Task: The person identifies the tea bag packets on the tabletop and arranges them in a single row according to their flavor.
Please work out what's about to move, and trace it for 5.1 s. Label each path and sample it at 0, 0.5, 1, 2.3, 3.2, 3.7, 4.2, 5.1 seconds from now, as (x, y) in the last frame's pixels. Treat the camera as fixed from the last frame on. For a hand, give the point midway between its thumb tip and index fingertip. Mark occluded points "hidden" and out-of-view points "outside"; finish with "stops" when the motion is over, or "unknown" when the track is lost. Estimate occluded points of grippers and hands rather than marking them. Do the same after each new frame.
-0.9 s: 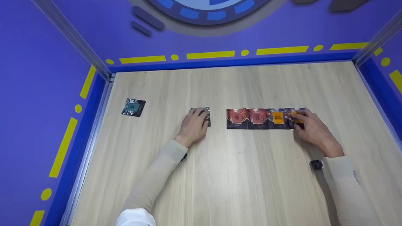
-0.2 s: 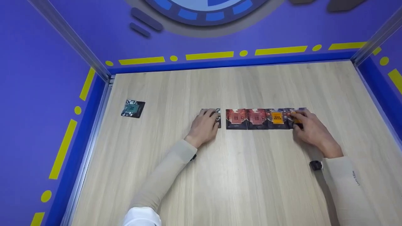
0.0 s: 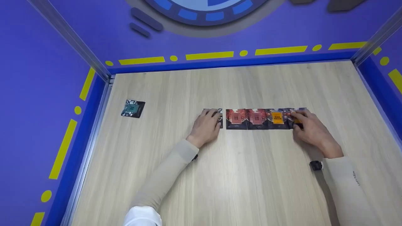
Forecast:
teal and black tea bag packet: (133, 109) (133, 109) (133, 109) (133, 110) (135, 110) (142, 109) (153, 110) (170, 113)
left hand: (223, 120) (226, 121) (221, 115) (140, 103) (140, 108) (148, 108) (159, 109) (177, 115)

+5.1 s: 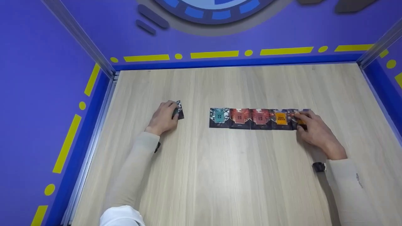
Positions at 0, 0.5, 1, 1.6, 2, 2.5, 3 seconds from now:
teal and black tea bag packet: (173, 111) (181, 112) (188, 113) (195, 116) (197, 116) stops
left hand: (181, 113) (188, 115) (195, 116) (202, 118) unknown

